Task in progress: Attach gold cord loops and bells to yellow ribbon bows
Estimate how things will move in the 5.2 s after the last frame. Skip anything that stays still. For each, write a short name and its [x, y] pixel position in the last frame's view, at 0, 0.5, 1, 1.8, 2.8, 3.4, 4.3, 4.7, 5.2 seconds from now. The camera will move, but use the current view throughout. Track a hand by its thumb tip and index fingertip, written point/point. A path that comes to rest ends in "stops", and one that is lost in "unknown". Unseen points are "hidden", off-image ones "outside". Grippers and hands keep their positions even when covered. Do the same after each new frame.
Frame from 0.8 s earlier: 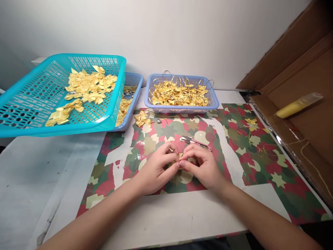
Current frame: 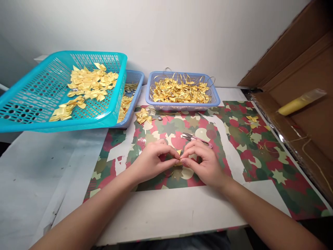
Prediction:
yellow ribbon bow with gold cord loop and bell: [180, 156] [178, 153] [177, 156] [176, 155] [176, 151] [174, 148] [174, 154] [176, 155] [182, 156]
left hand: [179, 160]/[179, 161] [177, 159]/[184, 151] [180, 151]/[182, 152] [179, 148]/[179, 151] [176, 146]/[175, 152] [175, 143]/[172, 149] [169, 135]/[168, 140] [169, 135]/[167, 141] [171, 139]/[168, 144]
right hand: [182, 158]/[183, 162] [186, 152]/[186, 156] [179, 151]/[178, 147] [178, 153]/[177, 156] [177, 151]/[174, 156] [174, 149]/[172, 155] [176, 153]/[176, 155] [175, 154]/[175, 151] [177, 154]/[179, 154]

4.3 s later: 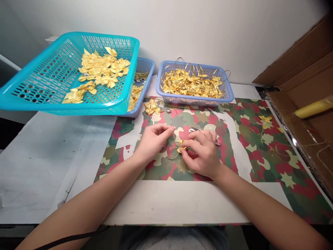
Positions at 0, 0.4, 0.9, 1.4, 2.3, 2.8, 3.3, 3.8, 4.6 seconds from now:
yellow ribbon bow with gold cord loop and bell: [181, 147] [183, 148] [190, 150] [186, 151] [188, 150] [187, 151] [189, 151] [192, 152] [191, 153]
left hand: [178, 128]/[176, 133] [179, 128]/[175, 134] [180, 131]/[177, 137] [183, 139]/[180, 143] [183, 141]/[182, 144] [180, 135]/[180, 138] [180, 134]/[179, 137] [180, 135]/[180, 137] [178, 131]/[178, 135]
right hand: [184, 147]/[184, 149] [182, 148]/[183, 144] [184, 148]/[187, 148] [190, 148]/[191, 154] [192, 151]/[191, 151] [190, 148]/[189, 153] [197, 152]/[194, 152] [191, 150]/[189, 155] [191, 151]/[189, 155]

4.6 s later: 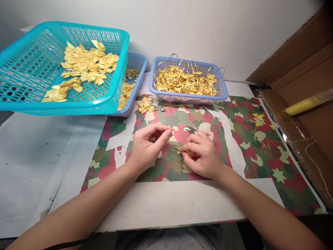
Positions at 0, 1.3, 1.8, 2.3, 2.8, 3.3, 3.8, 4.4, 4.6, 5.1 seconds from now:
pink-handled thread snips: [196, 132] [196, 132] [196, 132] [199, 133] [202, 136] [200, 144] stops
left hand: [172, 131]/[172, 134] [167, 121]/[162, 126] [167, 121]/[162, 125] [167, 122]/[164, 124] [164, 120]/[162, 123] stops
right hand: [187, 150]/[184, 155] [188, 149]/[188, 155] [186, 150]/[185, 155] [198, 133]/[207, 130] [202, 136]/[205, 139] [197, 145]/[200, 147] [196, 145]/[198, 148] [195, 145]/[198, 148] [196, 145]/[199, 148] [198, 143]/[201, 146]

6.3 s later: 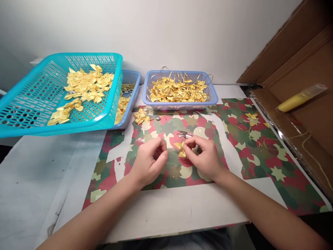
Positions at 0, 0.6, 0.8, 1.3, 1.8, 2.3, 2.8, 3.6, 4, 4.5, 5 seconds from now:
yellow ribbon bow with gold cord loop and bell: [181, 149] [179, 148] [179, 149] [180, 149] [182, 160] [178, 152] [179, 156] [178, 156] [177, 154] [177, 157] [176, 154]
left hand: [167, 150]/[165, 157] [178, 158]/[176, 153] [175, 153]/[176, 154] [171, 152]/[173, 149] [182, 162]/[181, 162] [175, 157]/[175, 158] [176, 159]/[175, 162] [179, 162]/[175, 163] [174, 156]/[171, 166] [176, 159]/[171, 168] [176, 154]/[173, 169]
right hand: [185, 146]/[184, 151] [181, 153]/[184, 154] [179, 154]/[182, 158] [186, 153]/[187, 161] [184, 156]/[185, 161] [182, 157]/[184, 162] [185, 156]/[189, 168] [185, 157]/[189, 167] [184, 156]/[187, 164] [183, 158]/[190, 169] [183, 155]/[187, 159]

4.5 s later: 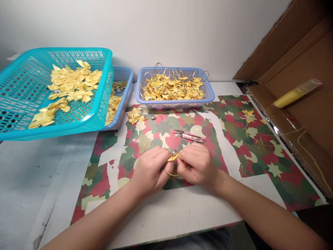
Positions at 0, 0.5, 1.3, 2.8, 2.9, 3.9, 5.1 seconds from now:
yellow ribbon bow with gold cord loop and bell: [173, 158] [172, 155] [167, 147] [170, 148] [170, 148] [176, 156] [173, 146]
pink-handled thread snips: [189, 136] [189, 136] [184, 153] [187, 149] [187, 149] [189, 156] [183, 148]
left hand: [173, 160]/[167, 170] [172, 155]/[170, 171] [168, 147]/[171, 161] [168, 149]/[175, 161] [168, 149]/[175, 162] [179, 161]/[173, 162] [172, 155]/[174, 157]
right hand: [180, 159]/[187, 170] [180, 156]/[184, 159] [187, 153]/[188, 152] [187, 149]/[189, 153] [188, 149]/[191, 153] [181, 156]/[181, 158] [183, 151]/[186, 155]

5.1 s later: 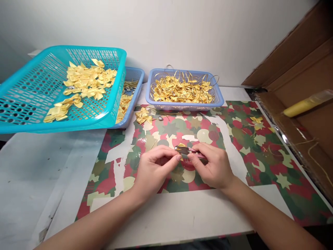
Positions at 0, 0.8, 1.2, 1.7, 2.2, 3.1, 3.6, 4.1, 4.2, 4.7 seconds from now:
yellow ribbon bow with gold cord loop and bell: [181, 149] [179, 149] [183, 149] [182, 153] [181, 155] stops
pink-handled thread snips: [191, 151] [199, 146] [202, 146] [199, 155] stops
left hand: [180, 157]/[181, 160] [171, 150]/[180, 156] [182, 156]/[181, 151] [184, 163]/[184, 150] [180, 164]/[186, 152] [178, 162]/[184, 149] [181, 163]/[183, 147] [182, 164]/[184, 148] stops
right hand: [191, 154]/[193, 158] [198, 147]/[198, 154] [201, 147]/[202, 154] [198, 156]/[202, 155] [196, 156]/[203, 154] [194, 155]/[200, 152] [194, 156]/[199, 155] [196, 156]/[201, 155] [197, 155]/[202, 154] [194, 156]/[200, 154]

